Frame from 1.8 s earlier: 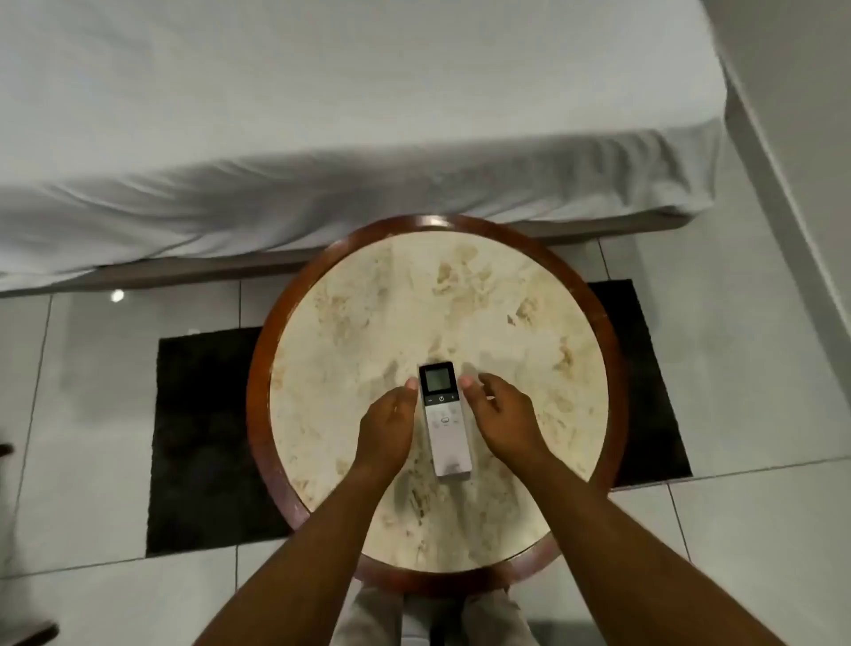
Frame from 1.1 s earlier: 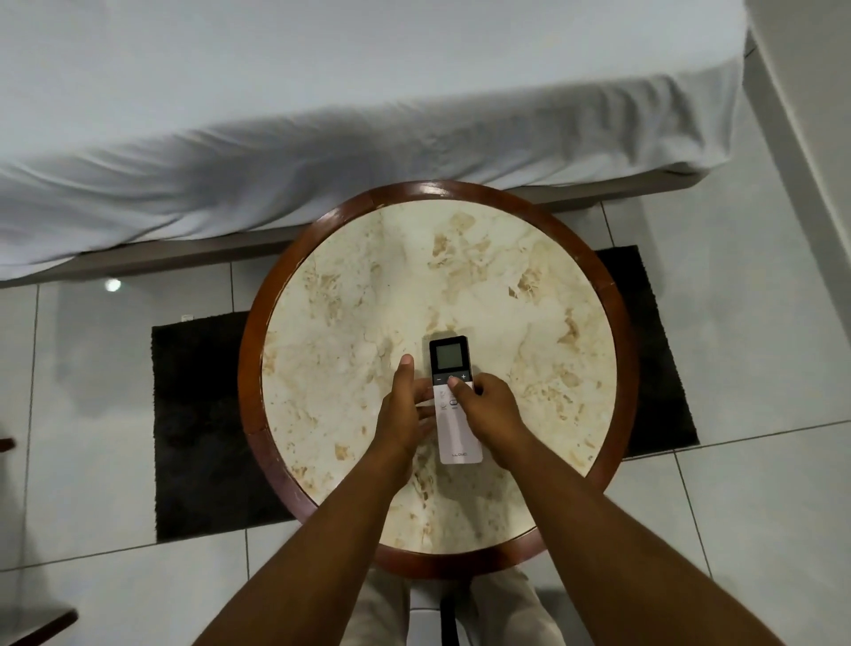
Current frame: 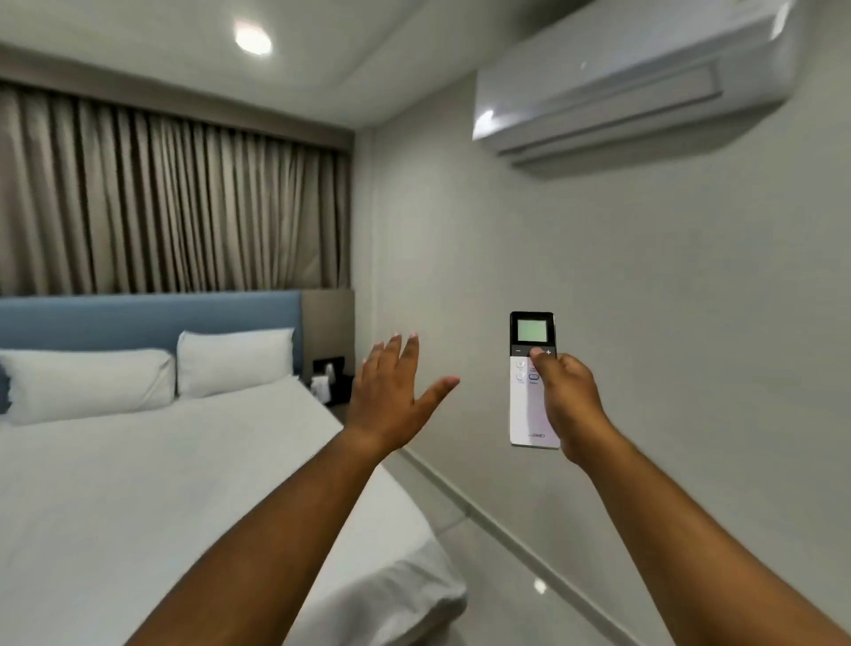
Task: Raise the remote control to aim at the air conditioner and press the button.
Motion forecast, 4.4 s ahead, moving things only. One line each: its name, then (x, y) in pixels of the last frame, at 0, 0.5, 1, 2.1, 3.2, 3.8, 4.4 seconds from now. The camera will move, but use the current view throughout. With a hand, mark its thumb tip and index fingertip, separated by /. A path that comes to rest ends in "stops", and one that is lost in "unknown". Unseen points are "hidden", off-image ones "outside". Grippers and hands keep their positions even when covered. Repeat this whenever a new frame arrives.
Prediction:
white air conditioner remote with black top: (535, 380) (687, 245) (691, 238) (697, 218) (707, 207) (698, 206) (690, 213)
left hand: (449, 378)/(409, 333) (566, 253)/(518, 171) (587, 246)/(540, 163) (589, 243)/(540, 159) (581, 232)/(523, 148) (578, 232)/(520, 145) (574, 234)/(518, 151)
right hand: (537, 355)/(533, 373) (684, 218)/(675, 247) (696, 202)/(676, 223) (685, 205)/(674, 211) (695, 193)/(687, 190) (686, 191)/(681, 186) (680, 198)/(676, 193)

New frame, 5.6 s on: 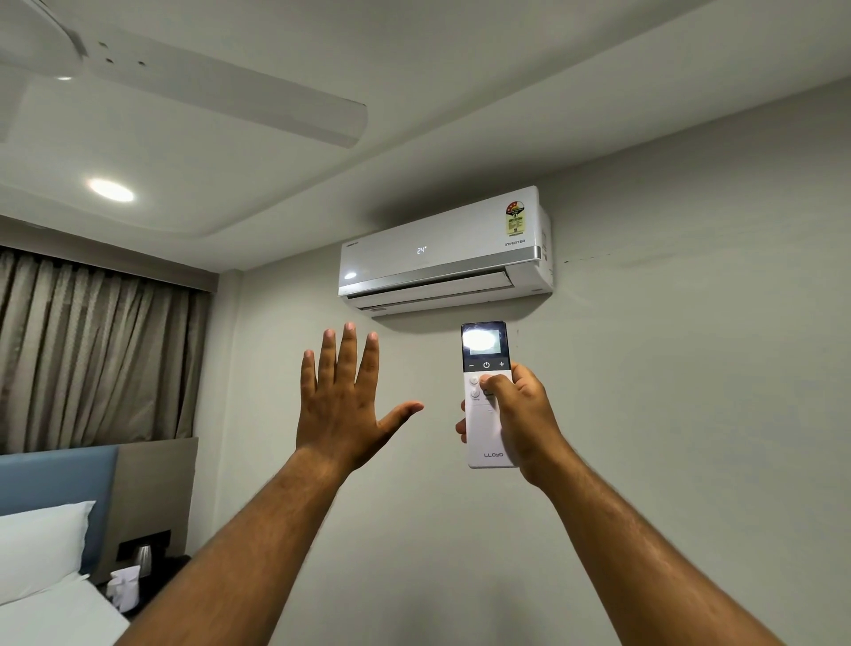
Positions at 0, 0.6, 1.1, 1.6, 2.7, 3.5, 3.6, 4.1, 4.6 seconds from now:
white air conditioner remote with black top: (488, 394) (488, 396) (487, 397) (488, 397) (477, 396) (475, 395) (475, 395) (475, 396) (469, 399)
left hand: (414, 402)/(366, 332) (416, 403)/(368, 333) (416, 404)/(368, 333) (415, 407)/(367, 338) (401, 410)/(354, 340) stops
right hand: (483, 377)/(481, 372) (484, 378)/(481, 375) (482, 379)/(480, 374) (483, 381)/(479, 375) (471, 381)/(467, 373) (469, 380)/(467, 372) (469, 382)/(467, 372) (469, 383)/(467, 373) (473, 380)/(462, 384)

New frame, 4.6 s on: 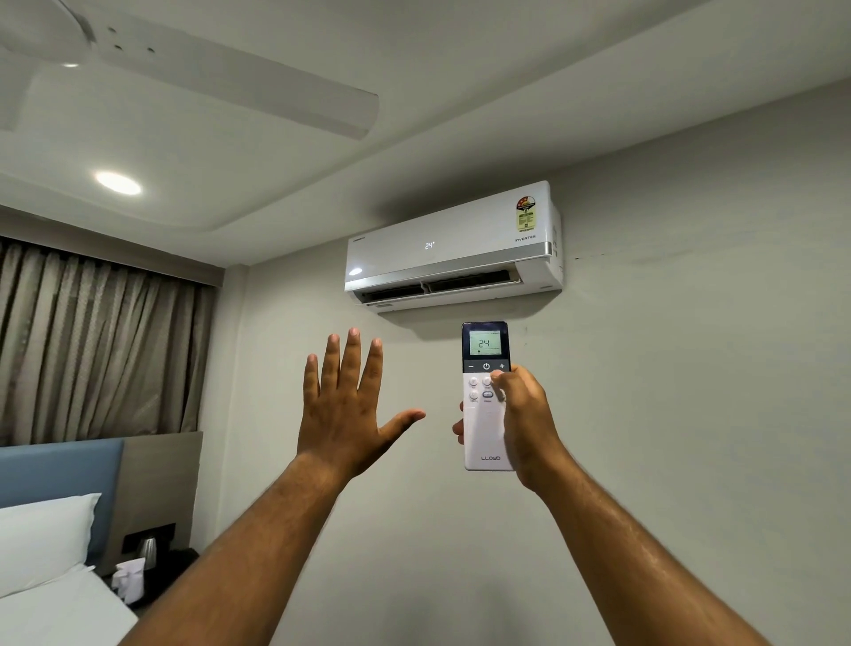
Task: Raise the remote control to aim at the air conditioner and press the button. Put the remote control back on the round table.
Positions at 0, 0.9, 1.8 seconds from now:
white air conditioner remote with black top: (488, 396) (274, 536) outside
left hand: (417, 409)/(371, 339) (225, 541)/(250, 545) outside
right hand: (492, 376)/(481, 379) (278, 519)/(256, 530) outside

